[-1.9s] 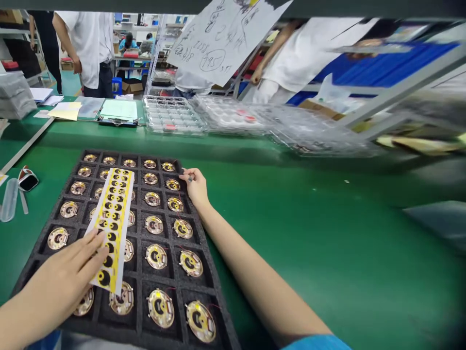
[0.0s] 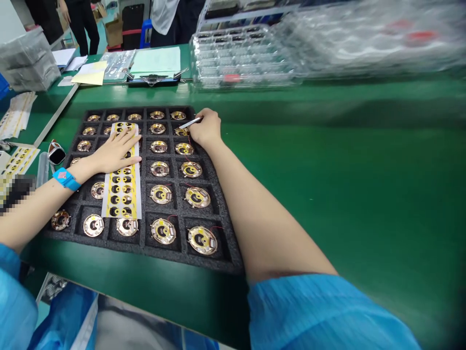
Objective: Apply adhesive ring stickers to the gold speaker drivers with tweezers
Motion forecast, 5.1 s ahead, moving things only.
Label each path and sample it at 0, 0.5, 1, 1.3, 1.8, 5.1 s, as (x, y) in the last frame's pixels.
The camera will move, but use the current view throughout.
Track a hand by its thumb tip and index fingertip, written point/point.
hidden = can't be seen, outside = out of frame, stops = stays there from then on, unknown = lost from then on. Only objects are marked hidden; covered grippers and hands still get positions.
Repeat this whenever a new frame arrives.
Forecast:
black foam tray of gold drivers: (138, 177) (143, 186) (140, 222) (140, 200) stops
sheet of yellow ring stickers: (122, 172) (127, 184) (121, 223) (125, 213) (120, 206) (120, 206)
metal tweezers: (191, 123) (193, 132) (205, 162) (249, 174) (216, 217) hidden
left hand: (142, 160)/(141, 138) (141, 165)/(135, 147) (139, 200)/(136, 177) (149, 193)/(153, 176) (160, 208)/(156, 214) (161, 217)/(162, 182)
right hand: (186, 119)/(190, 121) (183, 128)/(191, 131) (197, 157)/(205, 156) (224, 152)/(201, 160) (182, 214)/(183, 215) unknown

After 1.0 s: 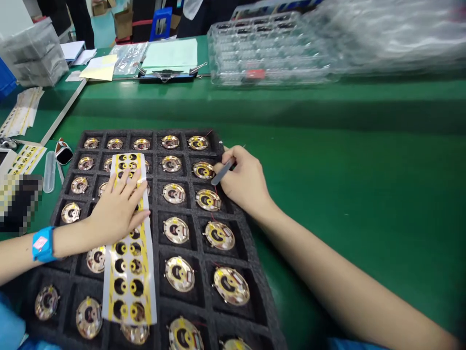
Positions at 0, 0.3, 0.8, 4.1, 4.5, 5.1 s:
black foam tray of gold drivers: (148, 233) (152, 214) stops
sheet of yellow ring stickers: (129, 236) (134, 229) (129, 222) stops
metal tweezers: (224, 171) (292, 201) (244, 247) hidden (176, 277) (184, 222)
left hand: (149, 211)/(145, 184) (161, 206)/(166, 186) (174, 225)/(168, 229) (173, 233)/(174, 192) (169, 232)/(172, 193) (165, 223)/(172, 188)
right hand: (215, 165)/(225, 165) (258, 170)/(225, 174) (201, 236)/(202, 238) unknown

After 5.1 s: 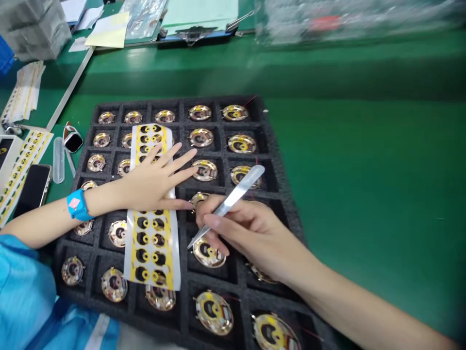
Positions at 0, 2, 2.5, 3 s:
sheet of yellow ring stickers: (153, 206) (147, 182) (148, 181) (151, 194)
metal tweezers: (224, 207) hidden hidden (322, 200)
yellow ring sticker: hidden (166, 267) (186, 235) (210, 198)
left hand: (189, 208)/(198, 170) (174, 243)/(182, 200) (175, 243)/(183, 199) (172, 244)/(181, 195)

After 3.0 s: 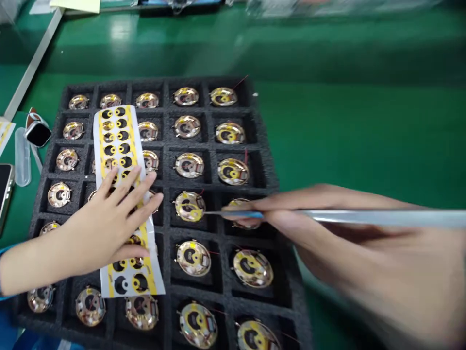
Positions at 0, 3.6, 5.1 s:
metal tweezers: (320, 216) (302, 235) (315, 172)
left hand: (150, 253)/(160, 198) (178, 268)/(187, 227) (170, 233)/(181, 219)
right hand: (249, 204)/(248, 213) (264, 212)/(231, 213) (236, 163)/(222, 169)

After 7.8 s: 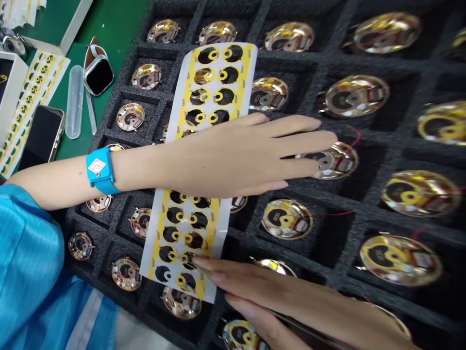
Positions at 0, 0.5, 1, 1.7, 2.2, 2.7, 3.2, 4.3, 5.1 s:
yellow ring sticker: (189, 261) (331, 183) (364, 135) (354, 138) (350, 140) (347, 140) (335, 142) (313, 139) (328, 144)
left hand: (286, 183)/(295, 170) (275, 179)/(293, 163) (274, 177)/(297, 163) (278, 178)/(305, 164) (274, 177)/(303, 164) (279, 176)/(301, 165) (273, 176)/(300, 165) (274, 211)/(314, 164) (359, 154)/(349, 142)

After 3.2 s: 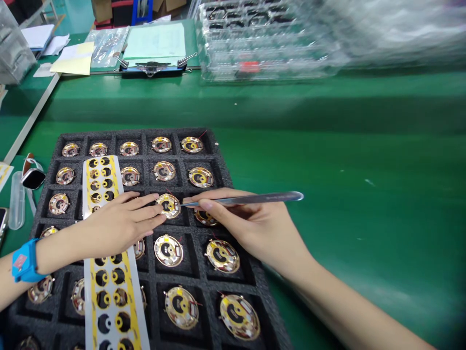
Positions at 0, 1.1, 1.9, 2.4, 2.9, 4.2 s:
metal tweezers: (239, 200) (254, 202) (257, 191) (262, 191) (223, 265) (174, 334)
gold speaker driver: (164, 171) (164, 171) (164, 171) (162, 168) (127, 212) (137, 246)
left hand: (151, 231)/(165, 219) (160, 256)/(169, 218) (162, 219)/(166, 209) (158, 172)/(154, 168) (126, 204)/(136, 199) (141, 243)/(152, 243)
right hand: (194, 200)/(189, 204) (209, 195)/(199, 196) (223, 183)/(211, 186) (227, 185)/(213, 186) (188, 249)/(181, 251) (174, 301)/(163, 308)

